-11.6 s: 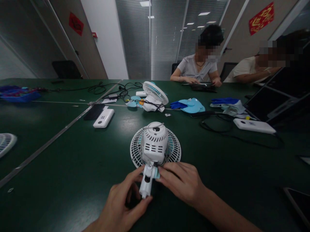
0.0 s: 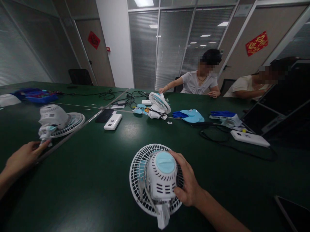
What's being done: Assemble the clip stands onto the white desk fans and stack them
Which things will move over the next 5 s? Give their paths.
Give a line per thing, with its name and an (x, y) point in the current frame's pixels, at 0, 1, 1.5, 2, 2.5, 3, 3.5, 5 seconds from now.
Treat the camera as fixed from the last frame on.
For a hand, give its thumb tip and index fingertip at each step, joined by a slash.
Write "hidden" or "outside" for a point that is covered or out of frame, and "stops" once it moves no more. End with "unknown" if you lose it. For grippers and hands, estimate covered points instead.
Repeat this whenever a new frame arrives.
white desk fan with blue cap: (159, 177) (157, 172) (164, 155) stops
white forked stand bracket: hidden (133, 153) (133, 157) (148, 204) (158, 197) (155, 193) (151, 195) (147, 173)
white screw knob: hidden hidden hidden (124, 155) (126, 155) (127, 155) hidden (131, 153)
left hand: (52, 137)/(42, 149) (136, 155)/(136, 154) (135, 160)/(136, 155) (143, 198)/(147, 197) (131, 167)/(139, 164) (129, 156)/(134, 149) (131, 165)/(138, 161) (145, 182)/(148, 167)
right hand: (176, 195)/(170, 155) (158, 191)/(168, 155) (166, 168)/(177, 138) (162, 209)/(156, 202) (162, 212)/(153, 198) (156, 202)/(147, 194) (162, 198)/(153, 194) (164, 166)/(179, 147)

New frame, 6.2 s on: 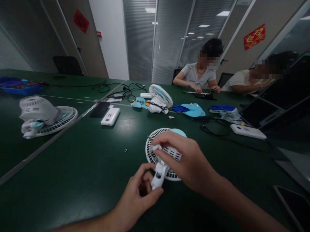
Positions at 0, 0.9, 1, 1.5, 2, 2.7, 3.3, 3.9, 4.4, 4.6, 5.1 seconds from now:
white screw knob: (156, 148) (168, 171) (168, 173) (167, 171) (167, 172) (168, 172) (169, 172) stops
left hand: (163, 189)/(158, 171) (161, 192)/(159, 172) (161, 193)/(159, 172) (153, 186)/(156, 169) (130, 154)/(133, 153) (157, 167)/(158, 166) (152, 180)/(156, 166) (149, 191)/(155, 170) (150, 193)/(156, 171) (151, 193)/(158, 171) (150, 191)/(157, 170)
right hand: (157, 151)/(150, 146) (174, 174)/(169, 171) (173, 174)/(169, 171) (175, 179)/(169, 173) (176, 178)/(168, 171) (175, 177)/(169, 171) (175, 177)/(171, 174) (175, 178)/(170, 175) (174, 177)/(171, 177) (174, 174)/(173, 180) (175, 176)/(171, 174)

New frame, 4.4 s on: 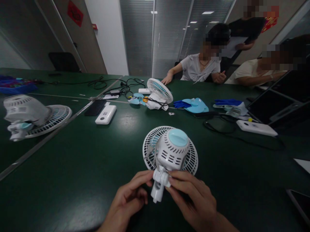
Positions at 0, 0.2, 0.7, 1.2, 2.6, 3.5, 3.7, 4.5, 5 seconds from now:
right hand: (173, 185)/(169, 185) (173, 182)/(172, 188) (175, 185)/(170, 181) (178, 184)/(170, 179) (177, 188)/(171, 182) (179, 184)/(170, 180) (178, 194)/(166, 190) (179, 185)/(173, 186) (181, 190)/(168, 177)

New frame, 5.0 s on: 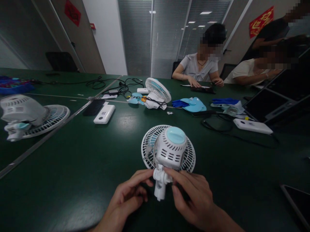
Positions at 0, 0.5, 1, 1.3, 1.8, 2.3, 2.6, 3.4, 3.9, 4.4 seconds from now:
white forked stand bracket: (160, 184) (165, 189) (166, 189) (166, 188) (167, 189) (167, 189) (167, 189) (165, 189) (173, 191) (155, 180)
white screw knob: (168, 178) (171, 181) (173, 181) (172, 179) (174, 179) (173, 180) (173, 180) (172, 181) (179, 182) (162, 176)
left hand: (144, 200)/(153, 174) (143, 199)/(152, 174) (143, 199)/(151, 175) (144, 197)/(152, 173) (144, 198)/(152, 174) (144, 198)/(152, 175) (144, 198)/(152, 174) (144, 201)/(153, 175) (145, 202)/(155, 176) (158, 187)/(151, 161)
right hand: (178, 186)/(166, 174) (179, 181)/(172, 180) (182, 181)/(175, 187) (184, 194)/(170, 193) (185, 182)/(173, 174) (186, 189)/(175, 193) (185, 184)/(172, 178) (180, 186)/(173, 191) (185, 181)/(174, 179) (173, 191)/(163, 171)

